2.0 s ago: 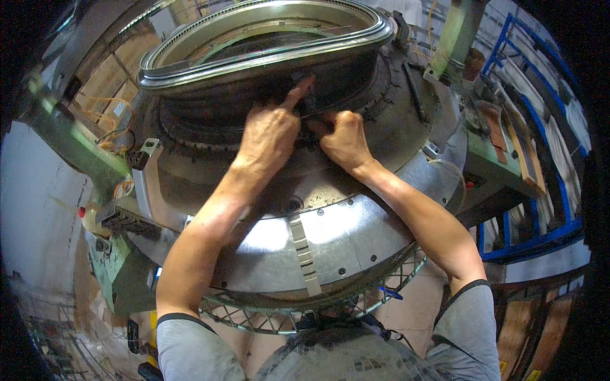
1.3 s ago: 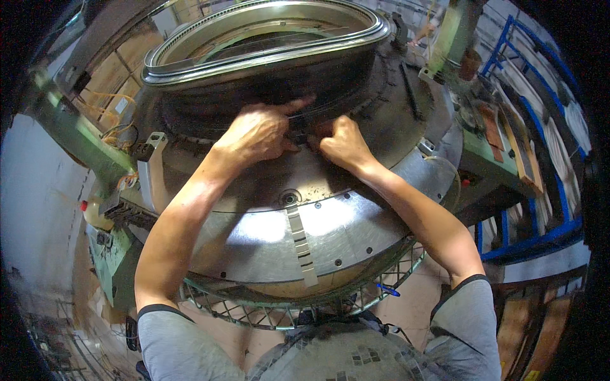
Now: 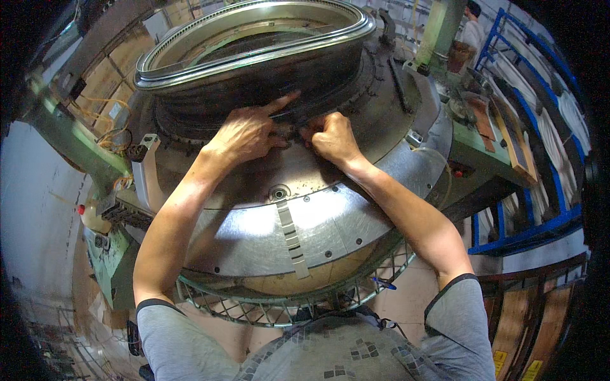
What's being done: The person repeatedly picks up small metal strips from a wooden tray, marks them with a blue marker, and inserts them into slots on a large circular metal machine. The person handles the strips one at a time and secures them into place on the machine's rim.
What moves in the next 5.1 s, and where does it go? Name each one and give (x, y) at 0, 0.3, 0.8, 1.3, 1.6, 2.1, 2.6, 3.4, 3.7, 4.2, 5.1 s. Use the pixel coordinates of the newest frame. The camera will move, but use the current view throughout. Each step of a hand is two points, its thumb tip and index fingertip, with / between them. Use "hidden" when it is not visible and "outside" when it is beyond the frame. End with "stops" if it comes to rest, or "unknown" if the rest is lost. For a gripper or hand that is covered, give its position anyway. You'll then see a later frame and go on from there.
small bunch of thin metal strips: (294, 110) (294, 101) (293, 116) (293, 111) (291, 94) (289, 90) (288, 89) (281, 92) (281, 93) (280, 92) hidden
left hand: (283, 142)/(300, 97) (284, 132)/(294, 82) (286, 141)/(301, 97) (282, 138)/(299, 94) (268, 123)/(254, 111) (264, 120)/(251, 110) (262, 115)/(277, 85) (258, 122)/(282, 91) (260, 125)/(278, 100) (257, 124)/(270, 113) (262, 125)/(273, 108)
right hand: (309, 130)/(312, 133) (304, 124)/(305, 125) (312, 137)/(315, 139) (313, 132)/(318, 135) (291, 108)/(298, 109) (288, 95)/(302, 92) (284, 95)/(309, 83) (284, 97)/(310, 91) (285, 94)/(298, 95) (291, 91)/(283, 92) (306, 78)/(302, 78)

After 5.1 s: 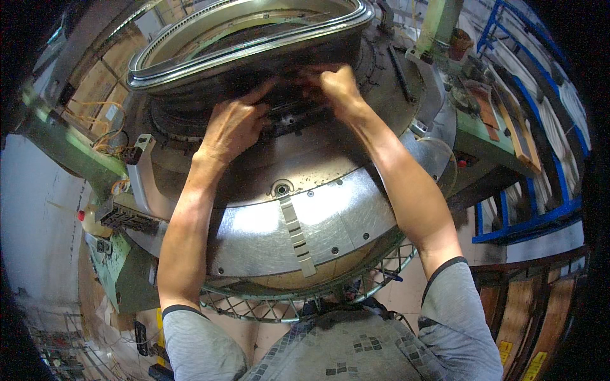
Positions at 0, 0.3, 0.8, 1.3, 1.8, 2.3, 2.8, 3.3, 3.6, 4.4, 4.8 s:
stack of notched metal strips: (296, 236) (296, 236) (296, 236) (296, 236) (293, 243) (286, 304) (287, 301) (324, 319) (352, 338) (372, 363) (363, 363)
left hand: (261, 118)/(272, 100) (268, 108)/(290, 91) (250, 110)/(278, 88) (260, 245)/(251, 220) (280, 283)/(273, 273) (291, 324)/(277, 309) (287, 309)/(283, 292) (325, 336)/(322, 318) (356, 346)/(350, 331) (376, 371)/(369, 362) (367, 375)/(358, 367)
right hand: (305, 68)/(301, 69) (297, 84)/(315, 81) (307, 90)/(319, 86) (334, 258)/(338, 243) (303, 279)/(314, 280) (295, 301)/(298, 295) (278, 291)/(275, 284) (315, 317)/(312, 310) (352, 325)/(346, 322) (364, 358)/(365, 355) (352, 363)/(356, 360)

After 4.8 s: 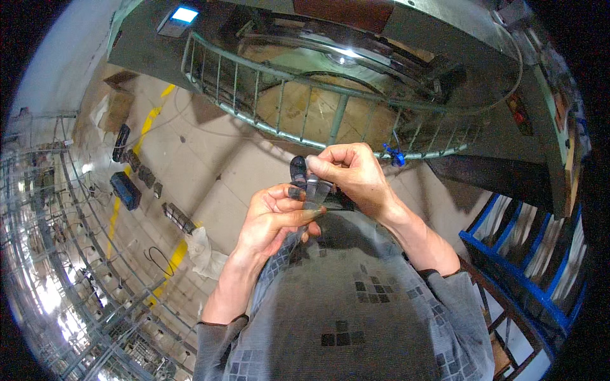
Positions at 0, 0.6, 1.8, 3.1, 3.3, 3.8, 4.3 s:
stack of notched metal strips: (315, 194) (301, 176) (275, 84) (293, 101) (312, 126) (328, 153) (321, 151)
left hand: (309, 214)/(307, 196) (295, 197)/(292, 179) (270, 119)/(273, 100) (293, 135)/(298, 119) (307, 164)/(314, 140) (323, 187)/(327, 160) (318, 182)/(323, 153)
right hand: (305, 175)/(311, 181) (306, 167)/(309, 165) (275, 64)/(274, 68) (295, 79)/(296, 81) (310, 108)/(312, 104) (328, 128)/(327, 123) (322, 124)/(323, 121)

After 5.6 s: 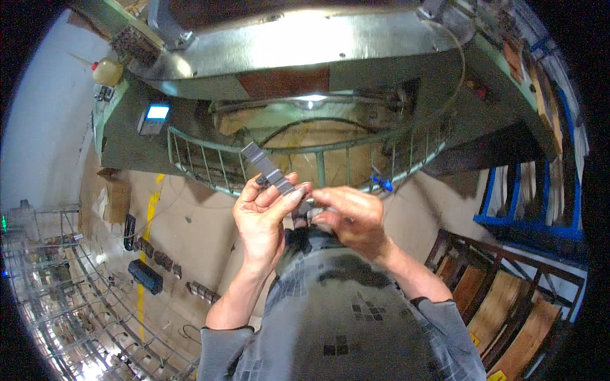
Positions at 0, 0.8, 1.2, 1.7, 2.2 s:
stack of notched metal strips: (274, 174) (303, 54) (302, 46) stops
left hand: (297, 195)/(279, 174) (298, 78)/(311, 44) (288, 5)/outside outside outside
right hand: (315, 217)/(315, 191) (315, 64)/(311, 64) (343, 14)/(342, 4) outside outside

